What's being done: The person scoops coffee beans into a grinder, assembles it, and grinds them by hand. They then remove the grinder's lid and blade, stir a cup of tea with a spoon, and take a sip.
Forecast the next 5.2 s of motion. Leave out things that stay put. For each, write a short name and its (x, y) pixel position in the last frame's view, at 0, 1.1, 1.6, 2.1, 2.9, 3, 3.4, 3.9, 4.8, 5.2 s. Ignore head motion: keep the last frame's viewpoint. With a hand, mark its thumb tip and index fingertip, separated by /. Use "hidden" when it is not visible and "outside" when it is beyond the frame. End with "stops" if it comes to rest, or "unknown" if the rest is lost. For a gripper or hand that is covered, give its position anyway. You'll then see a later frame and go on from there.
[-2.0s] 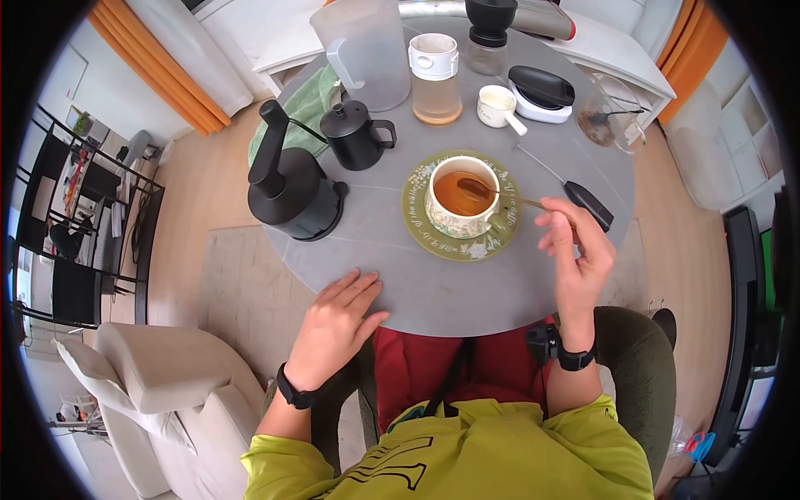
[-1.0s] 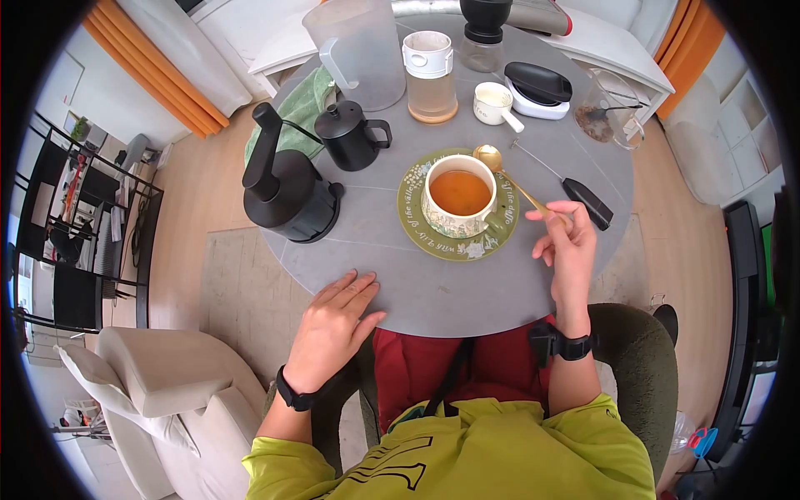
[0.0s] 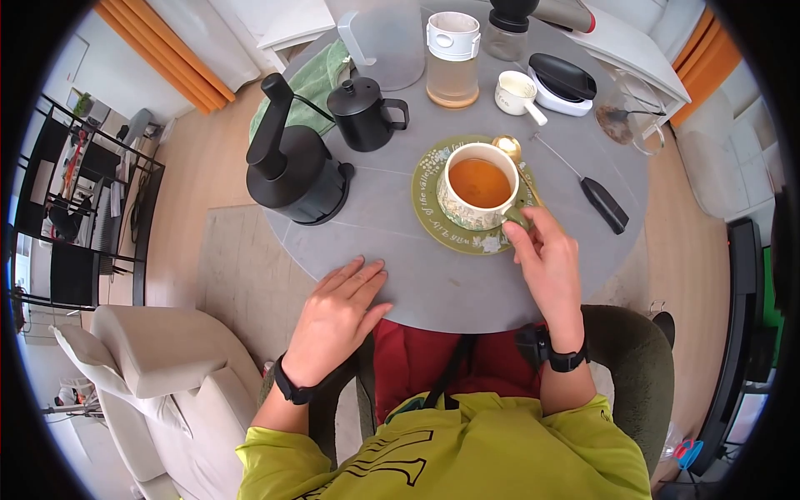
floral teacup with green handle: (479, 186) (484, 209) (485, 216) (485, 220) (497, 174) (489, 178) (484, 181) (477, 184) stops
right hand: (504, 228)/(519, 219) (540, 249)/(543, 242) (543, 257)/(551, 247) (546, 261)/(555, 252) (549, 209)/(542, 201) (540, 210)/(533, 201) (529, 210)/(525, 201) (523, 208)/(518, 204) (524, 217)/(528, 209) (542, 220)/(548, 205)

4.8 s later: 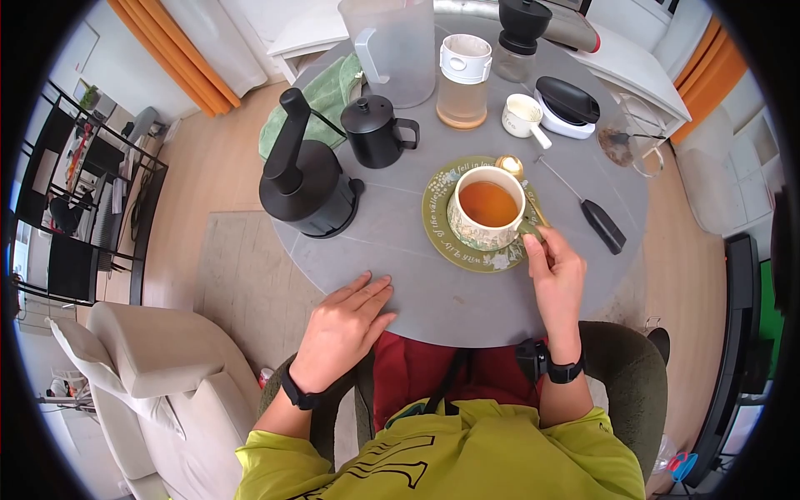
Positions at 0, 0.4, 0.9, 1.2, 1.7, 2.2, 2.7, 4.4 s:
right hand: (527, 238)/(530, 231) (544, 242)/(551, 227) (588, 241)/(587, 254) (575, 242)/(576, 235) (547, 242)/(555, 222) (578, 233)/(576, 255) (586, 257)/(606, 283) (563, 230)/(560, 212)

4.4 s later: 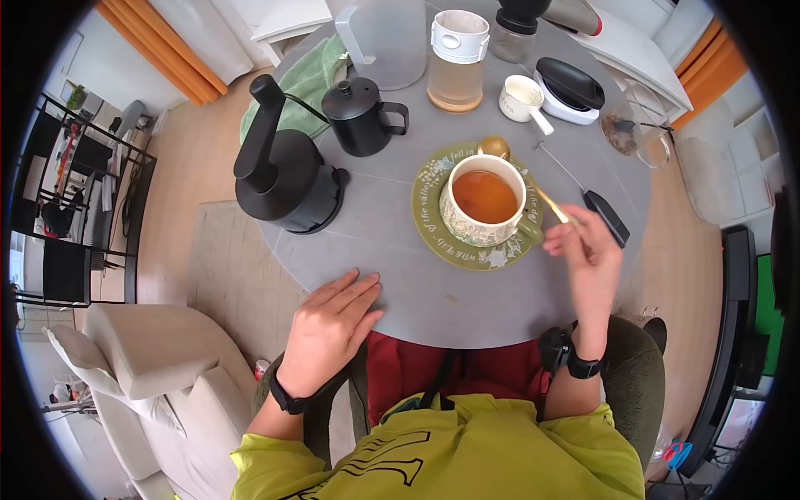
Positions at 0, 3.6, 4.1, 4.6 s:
gold spoon: (535, 187) (501, 219) (514, 225) (518, 206)
right hand: (566, 226)/(564, 206) (529, 238)/(525, 225) (541, 237)/(545, 226) (540, 231)/(539, 219)

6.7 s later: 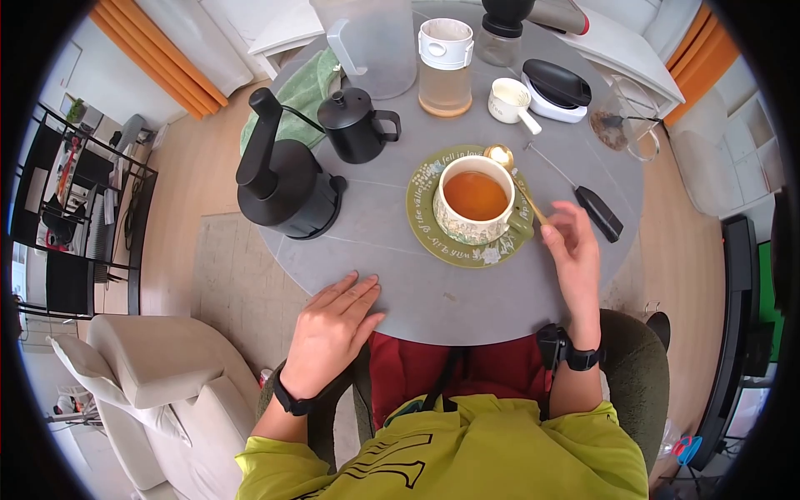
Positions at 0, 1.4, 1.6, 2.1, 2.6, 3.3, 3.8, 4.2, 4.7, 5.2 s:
floral teacup with green handle: (474, 200) (464, 224) (462, 236) (466, 256) (463, 261) (482, 185) (469, 190) (465, 195) (471, 197) (473, 204)
right hand: (545, 226)/(551, 208) (527, 256)/(530, 244) (530, 271)/(538, 260) (540, 302)/(554, 276) (528, 317)/(550, 281) (549, 217)/(543, 210) (525, 212)/(521, 206) (519, 211)/(513, 208) (519, 219)/(519, 209) (520, 227)/(517, 214)

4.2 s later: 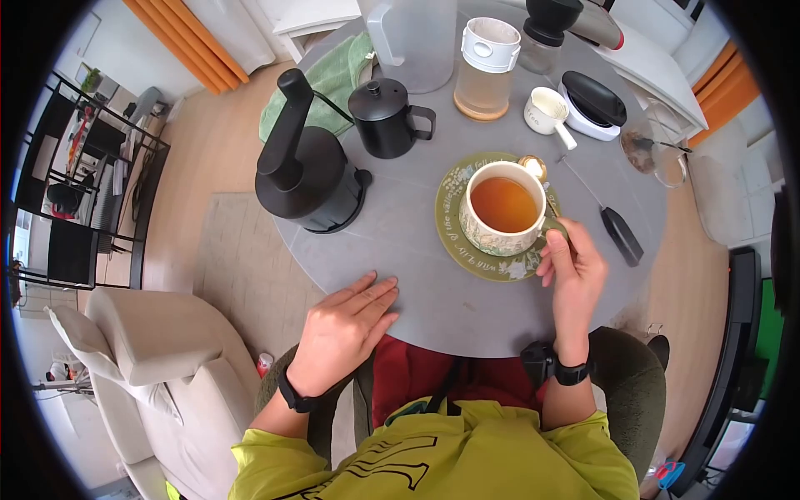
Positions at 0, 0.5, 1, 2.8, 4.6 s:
right hand: (552, 230)/(545, 225) (550, 237)/(550, 226) (550, 245)/(547, 231) (603, 229)/(601, 223) (579, 231)/(577, 221)

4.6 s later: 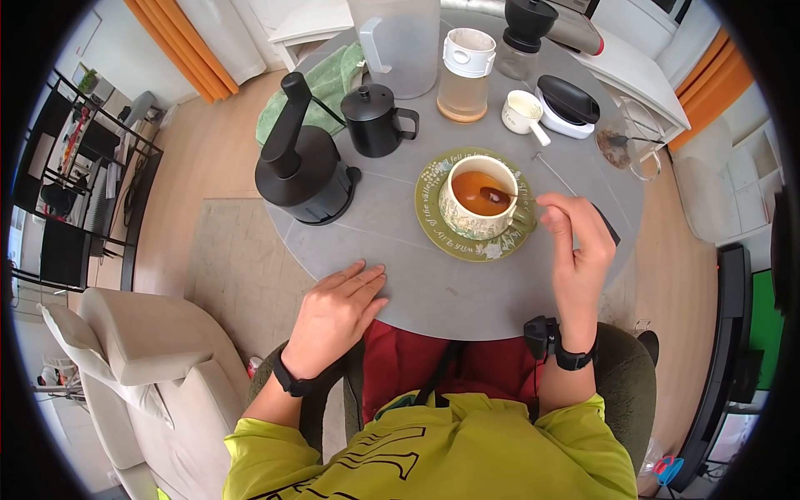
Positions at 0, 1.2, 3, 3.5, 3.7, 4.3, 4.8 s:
floral teacup with green handle: (479, 197) (479, 197) (479, 197) (479, 197) (480, 197) (481, 201) (481, 249)
right hand: (547, 208)/(544, 199) (546, 213)/(541, 197) (554, 217)/(564, 199) (520, 225)/(533, 212) (513, 223)/(529, 220) (522, 221)/(531, 216) (543, 282)/(559, 264)

